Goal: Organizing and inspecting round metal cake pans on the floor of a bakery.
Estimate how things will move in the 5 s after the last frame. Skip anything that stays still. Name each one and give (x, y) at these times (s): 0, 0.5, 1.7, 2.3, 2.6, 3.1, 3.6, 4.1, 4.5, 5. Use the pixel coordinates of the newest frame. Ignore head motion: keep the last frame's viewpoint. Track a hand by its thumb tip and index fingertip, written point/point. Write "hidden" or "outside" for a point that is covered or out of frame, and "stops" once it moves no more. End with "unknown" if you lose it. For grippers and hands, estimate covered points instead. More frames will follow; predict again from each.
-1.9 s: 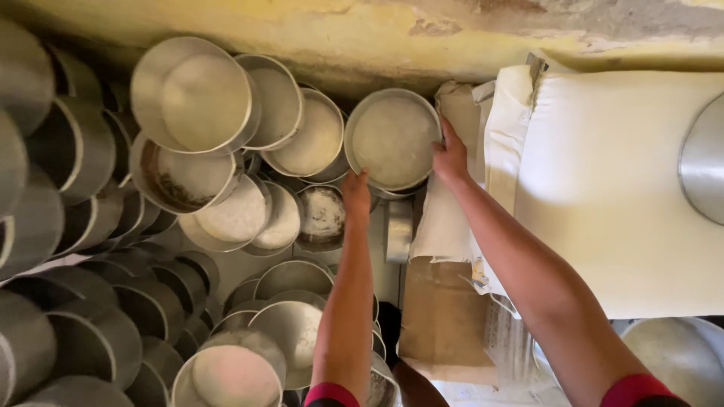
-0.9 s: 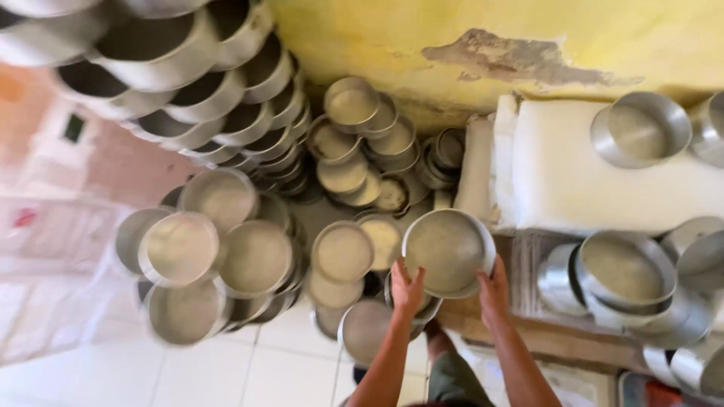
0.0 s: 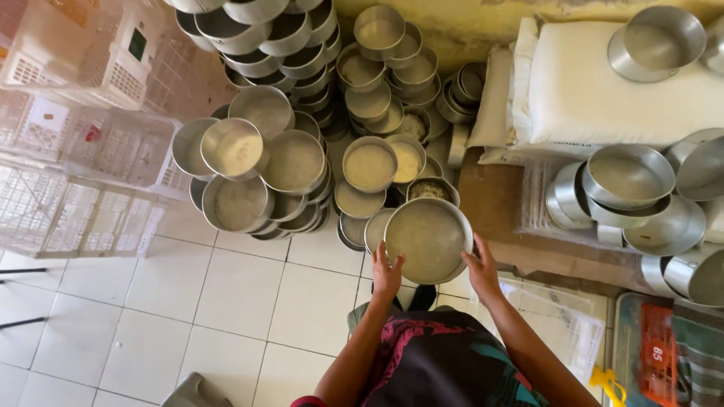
wide round metal cake pan: (428, 241) (431, 238) (425, 156) (423, 154) (422, 152) (409, 167) stops
left hand: (403, 258)/(385, 242) (406, 255)/(388, 241) (412, 179)/(395, 169) (416, 174)/(395, 166) (415, 175)/(395, 167) (404, 197)/(388, 186) (314, 303)/(314, 303) (329, 320)/(332, 327) (325, 304)/(327, 311) (318, 268)/(319, 275)
right hand: (460, 256)/(472, 235) (462, 253)/(474, 234) (448, 182)/(459, 170) (444, 182)/(458, 173) (442, 178)/(457, 171) (452, 191)/(466, 192) (465, 325)/(464, 329) (476, 310)/(476, 302) (472, 309)/(468, 307) (482, 313)/(477, 316)

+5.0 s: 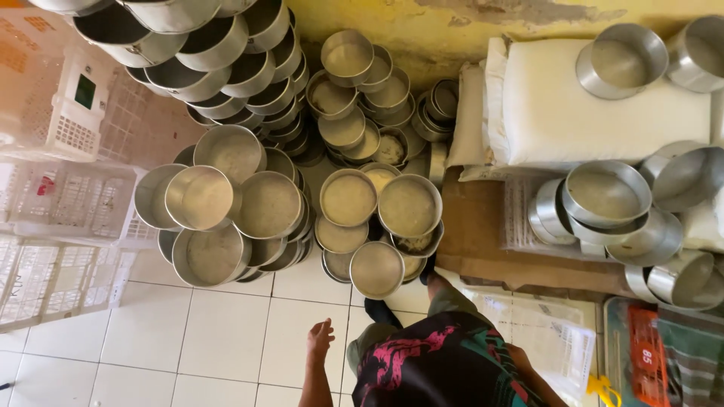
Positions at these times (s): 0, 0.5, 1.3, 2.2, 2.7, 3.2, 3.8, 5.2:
round metal cake pan with pale bottom: (347, 54) (347, 54) (347, 54) (361, 66) (372, 77) (399, 142) (415, 245) (371, 247)
left hand: (328, 318)/(329, 323) (323, 274)/(326, 270) (349, 103)/(336, 99) (356, 94)/(340, 91) (361, 105)/(344, 102) (379, 169)/(361, 149) (391, 277)/(370, 249) (352, 266)/(336, 251)
right hand: (500, 345)/(495, 348) (498, 238)/(494, 239) (395, 75)/(398, 68) (385, 88)/(391, 67) (394, 89)/(399, 70) (434, 149)/(436, 135) (453, 257)/(456, 238) (403, 256)/(405, 239)

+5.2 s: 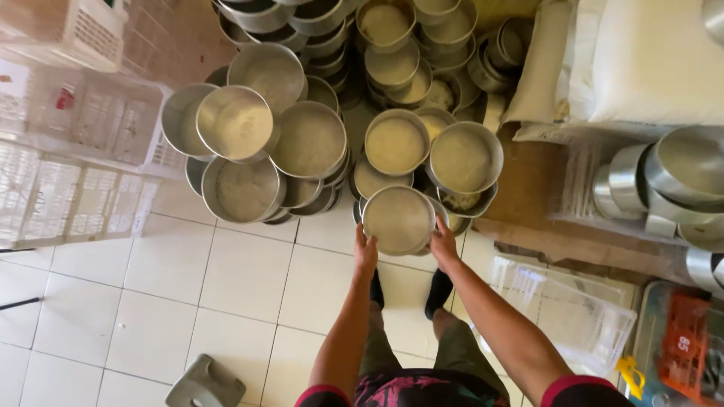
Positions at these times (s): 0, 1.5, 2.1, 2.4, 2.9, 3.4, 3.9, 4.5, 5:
left hand: (376, 239)/(360, 221) (336, 279)/(328, 278) (353, 334)/(350, 333) (369, 348)/(367, 346) (365, 327)/(366, 328) (348, 291)/(350, 290) (359, 223)/(362, 219) (415, 86)/(410, 78) (441, 50)/(417, 54)
right hand: (431, 233)/(435, 215) (453, 279)/(458, 268) (526, 353)/(523, 346) (544, 346)/(540, 341) (533, 330)/(527, 327) (544, 335)/(535, 334) (566, 220)/(558, 218) (491, 63)/(488, 56) (452, 39)/(463, 29)

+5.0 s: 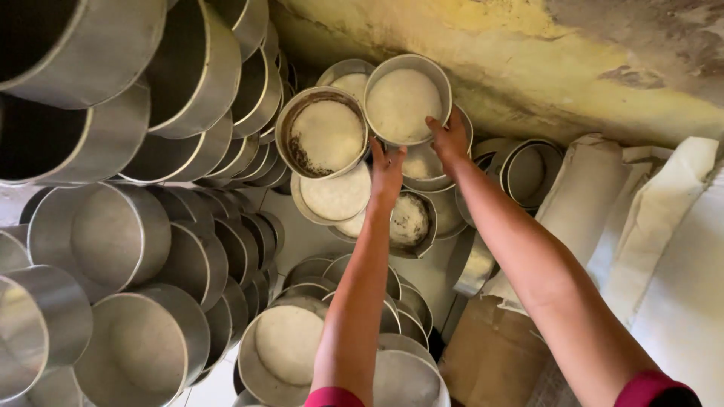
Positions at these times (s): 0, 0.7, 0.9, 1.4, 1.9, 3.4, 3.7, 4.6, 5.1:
small round metal cake pan: (407, 99) (433, 142) (441, 195) outside outside outside outside outside outside
left hand: (406, 146)/(375, 136) (400, 153)/(376, 141) (396, 196)/(380, 176) outside/(386, 395) outside outside outside outside outside
right hand: (430, 122)/(448, 107) (468, 158)/(479, 133) (481, 201)/(491, 174) outside outside outside/(424, 406) outside/(425, 403) outside outside

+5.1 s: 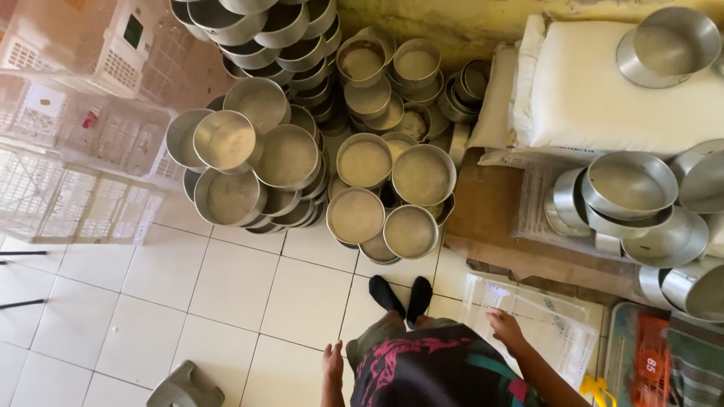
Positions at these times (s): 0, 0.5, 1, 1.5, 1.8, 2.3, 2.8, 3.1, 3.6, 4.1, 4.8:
round metal cake pan with cream bottom: (416, 60) (416, 60) (416, 60) (416, 60) (416, 60) (416, 60) (402, 77) (405, 78) (419, 99) (418, 166) (386, 255)
left hand: (339, 339)/(331, 343) (322, 324)/(323, 328) (315, 305)/(318, 310) (326, 239)/(331, 238) (346, 179)/(349, 177) (390, 111)/(388, 112) (394, 103)/(379, 113) (395, 110)/(384, 113) (408, 113)/(386, 107) (397, 172)/(384, 160) (368, 252)/(351, 236)
right hand: (487, 316)/(483, 312) (484, 323)/(479, 320) (482, 333)/(476, 334) (500, 236)/(496, 235) (488, 169)/(486, 169) (442, 99)/(444, 97) (422, 98)/(429, 94) (422, 98)/(429, 91) (444, 125)/(444, 120) (449, 190)/(444, 183) (423, 262)/(426, 249)

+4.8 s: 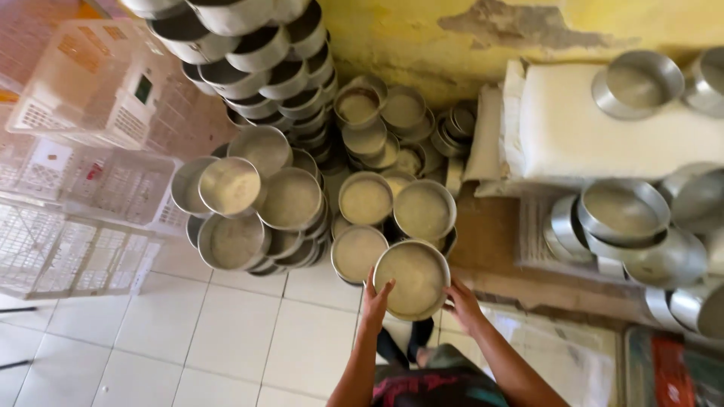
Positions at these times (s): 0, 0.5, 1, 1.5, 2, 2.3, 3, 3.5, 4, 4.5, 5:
round metal cake pan with cream bottom: (411, 279) (418, 278) (389, 231) (375, 199) (372, 197) (371, 197) (361, 209) stops
left hand: (392, 277)/(373, 263) (401, 280)/(377, 267) (368, 232)/(354, 223) (356, 206)/(346, 201) (354, 206)/(348, 203) (352, 205)/(342, 201) (334, 271)/(322, 267) (346, 344)/(332, 344) (353, 341)/(341, 339) (340, 333)/(328, 331) (333, 265)/(320, 263)
right hand: (444, 283)/(445, 271) (448, 282)/(452, 266) (418, 235)/(423, 223) (400, 210)/(408, 197) (394, 207)/(401, 192) (394, 207)/(401, 197) (444, 251)/(448, 247) (504, 340)/(502, 337) (497, 343)/(495, 342) (504, 344)/(500, 340) (516, 259)/(515, 257)

